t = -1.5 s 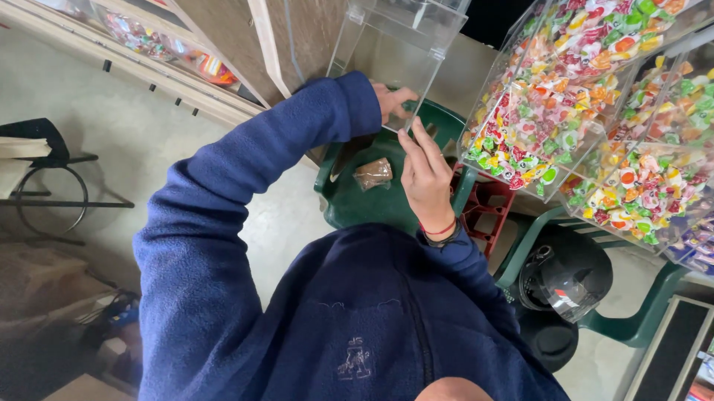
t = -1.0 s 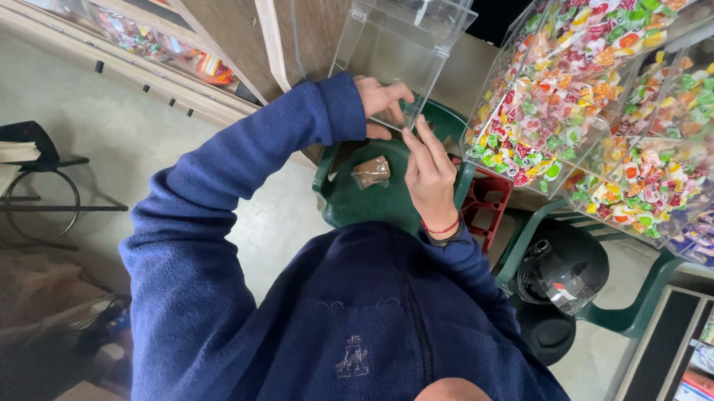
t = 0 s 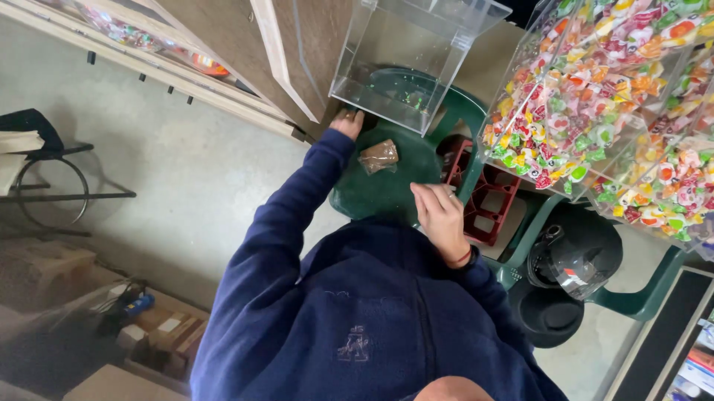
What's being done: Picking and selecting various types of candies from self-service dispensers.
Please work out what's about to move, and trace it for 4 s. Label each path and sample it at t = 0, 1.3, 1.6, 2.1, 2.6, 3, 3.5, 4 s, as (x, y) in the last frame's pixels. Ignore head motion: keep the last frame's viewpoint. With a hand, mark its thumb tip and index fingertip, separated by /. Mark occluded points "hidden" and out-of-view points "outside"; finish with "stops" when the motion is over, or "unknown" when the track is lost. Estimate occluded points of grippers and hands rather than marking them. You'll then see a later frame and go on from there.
yellow wrapped candy: hidden (556, 177) (574, 197) (450, 177) (384, 84) (405, 86) stops
yellow wrapped candy: hidden hidden hidden hidden hidden (468, 218) (362, 88) (391, 90)
left hand: (356, 118)/(359, 114) (457, 213)/(465, 203) (487, 226)/(503, 222) (441, 184)/(450, 174) (388, 86)/(383, 77) (453, 236)/(477, 199) (371, 83)/(366, 78) (427, 149)/(430, 136)
right hand: (417, 191)/(415, 185) (543, 178)/(569, 168) (570, 197)/(585, 190) (506, 212)/(520, 204) (523, 140)/(535, 130) (473, 220)/(476, 217) (556, 157)/(561, 140) (531, 148)/(534, 138)

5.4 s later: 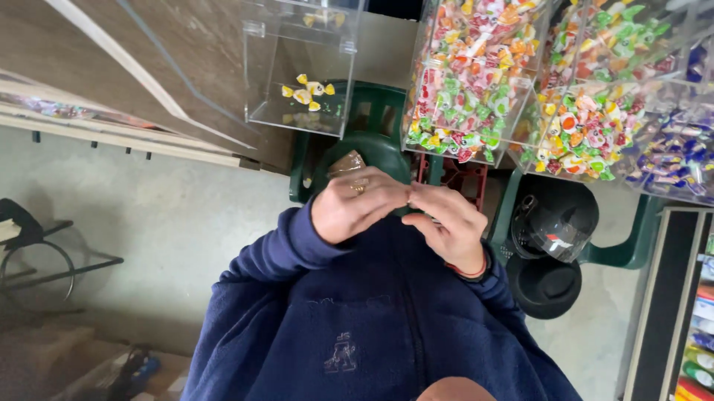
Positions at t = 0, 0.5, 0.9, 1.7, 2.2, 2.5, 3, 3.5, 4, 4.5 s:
yellow wrapped candy: hidden (436, 130) (412, 123) (317, 96) (290, 99) stops
yellow wrapped candy: hidden hidden hidden hidden hidden hidden hidden (552, 161) (508, 195) (305, 96)
red wrapped candy: (409, 196) (494, 178) (459, 157) (470, 164) (495, 173) (501, 187) (527, 224) (537, 225) (548, 226) (494, 224)
left hand: (397, 202)/(403, 192) (427, 144)/(434, 133) (402, 129)/(413, 109) (307, 97)/(329, 81) (371, 157)/(383, 142) (434, 128)/(467, 94) (449, 138)/(478, 107) (504, 189)/(527, 173) (501, 210)/(509, 162) (309, 98)/(307, 89)
right hand: (407, 208)/(418, 191) (487, 178)/(498, 168) (459, 154)/(468, 149) (468, 161)/(477, 159) (490, 175)/(504, 168) (517, 195)/(516, 183) (546, 205)/(532, 215) (546, 158)/(559, 160) (523, 206)/(528, 206) (469, 220)/(481, 213)

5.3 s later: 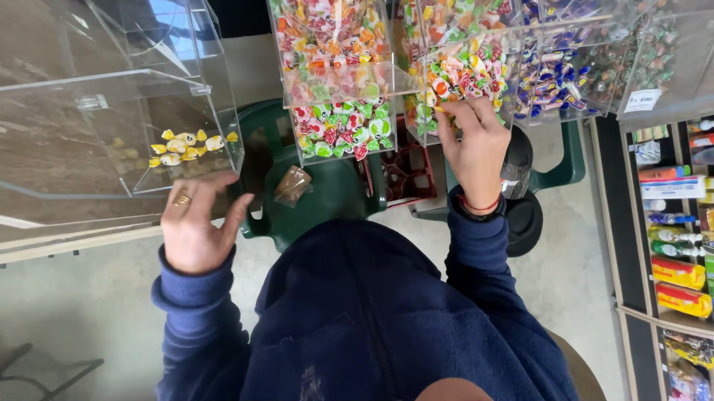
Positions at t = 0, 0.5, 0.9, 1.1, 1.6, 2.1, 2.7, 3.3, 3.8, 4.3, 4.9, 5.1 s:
yellow wrapped candy: (440, 109) (369, 230) (170, 149) (173, 134) hidden hidden hidden hidden hidden hidden hidden hidden
yellow wrapped candy: hidden hidden hidden (473, 77) (421, 166) (175, 171) hidden hidden hidden hidden hidden hidden
yellow wrapped candy: hidden hidden hidden hidden hidden hidden hidden hidden hidden hidden (342, 189) (177, 186)
green wrapped candy: hidden hidden hidden hidden hidden hidden hidden (446, 154) (412, 127) (379, 101) (383, 191) (365, 206)
left hand: (246, 195)/(230, 177) (358, 245)/(365, 224) (172, 161)/(169, 148) (184, 159)/(175, 136) (338, 229)/(332, 204) (199, 168)/(179, 162) (227, 187)/(217, 179) (361, 177)/(372, 150) (367, 155)/(361, 117) (366, 144)/(356, 114) (351, 208)/(341, 171) (201, 181)/(196, 175)
right hand: (440, 114)/(445, 106) (369, 229)/(375, 221) (476, 100)/(487, 88) (480, 88)/(484, 81) (449, 161)/(454, 165) (393, 151)/(389, 147) (377, 104)/(358, 93) (451, 128)/(446, 133) (364, 96)/(368, 92) (356, 86)/(372, 76) (345, 200)/(352, 184) (334, 206)/(337, 201)

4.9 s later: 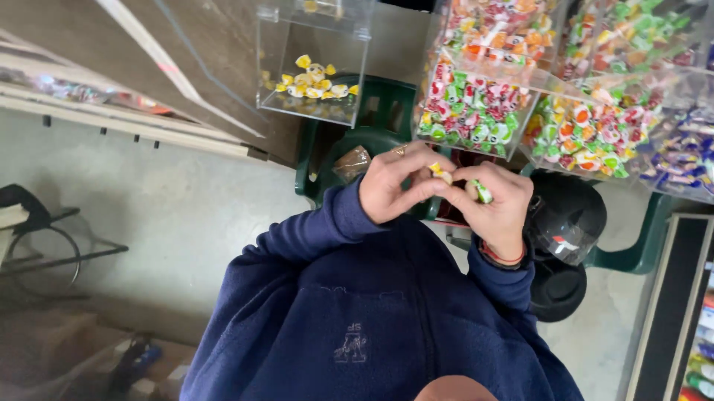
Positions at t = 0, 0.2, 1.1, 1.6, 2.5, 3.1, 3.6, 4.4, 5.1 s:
yellow wrapped candy: (442, 174) (301, 111) hidden hidden hidden hidden hidden hidden hidden
green wrapped candy: (481, 190) (459, 197) (502, 219) hidden hidden hidden hidden outside outside
left hand: (444, 194)/(449, 156) (322, 115)/(323, 107) (350, 130)/(364, 112) (424, 233)/(435, 226) (444, 232)/(456, 224) (441, 229)/(454, 219) (441, 227)/(454, 216) (441, 217)/(452, 208) (445, 217)/(456, 206)
right hand: (439, 186)/(453, 173) (428, 186)/(434, 183) (500, 211)/(485, 212) (677, 137)/(664, 134) (603, 141)/(644, 133) (626, 141)/(657, 144) outside outside outside

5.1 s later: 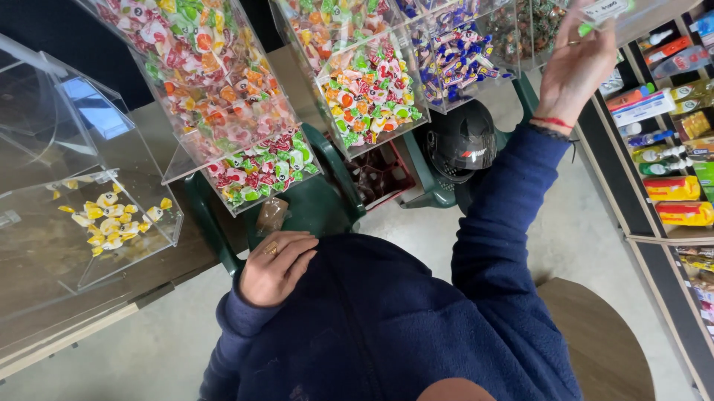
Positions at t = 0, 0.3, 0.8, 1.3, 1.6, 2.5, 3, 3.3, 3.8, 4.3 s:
green wrapped candy: (588, 27) (542, 10) hidden hidden hidden hidden hidden hidden hidden hidden
green wrapped candy: hidden hidden hidden hidden hidden (293, 190) (335, 210) (342, 212) (328, 199) (332, 203)
red wrapped candy: hidden hidden hidden hidden hidden hidden hidden hidden (253, 198) (335, 181)
clear bin lid with price label: (625, 11) (610, 9) hidden hidden hidden hidden hidden hidden hidden hidden
left hand: (312, 255)/(312, 241) (308, 259)/(308, 244) (301, 265)/(299, 253) (242, 220)/(243, 200) (274, 190)/(271, 177) (292, 199)/(279, 197) (267, 215)/(261, 203) (265, 170)/(254, 167) (257, 203)/(244, 200) (274, 174)/(271, 151)
right hand: (624, 30)/(614, 9) (559, 10)/(562, 7) (589, 78)/(583, 78) (519, 103)/(513, 103) (310, 169)/(286, 158) (342, 180)/(335, 172) (343, 189)/(338, 202) (351, 188)/(343, 203) (316, 196)/(304, 194) (332, 180)/(324, 193)

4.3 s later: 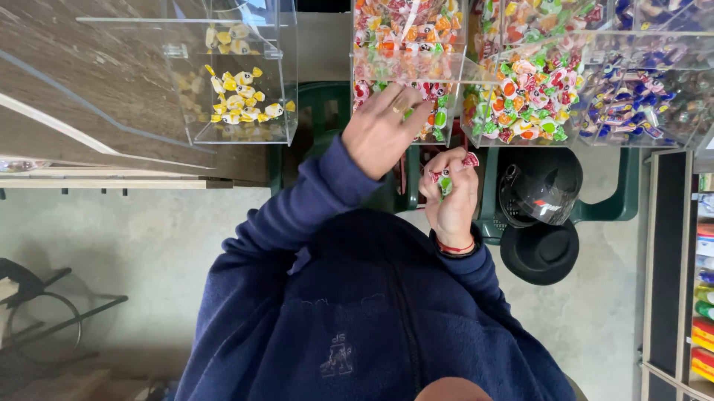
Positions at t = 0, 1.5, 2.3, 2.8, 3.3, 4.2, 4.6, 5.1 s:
yellow wrapped candy: hidden hidden hidden hidden hidden hidden (420, 152) (225, 85)
red wrapped candy: (460, 164) (613, 137) hidden hidden hidden hidden hidden hidden
left hand: (418, 129)/(428, 106) (412, 210)/(431, 194) (397, 144)/(412, 123) (419, 112)/(416, 86) (419, 113)/(416, 90) (421, 113)/(418, 82) (409, 159)/(414, 117) (217, 92)/(206, 74)
right hand: (458, 162)/(441, 170) (609, 127)/(587, 135) (534, 87)/(557, 69) (535, 104)/(560, 93) (429, 88)/(433, 70) (442, 83)/(446, 76) (437, 152)/(459, 151) (382, 127)/(380, 114)

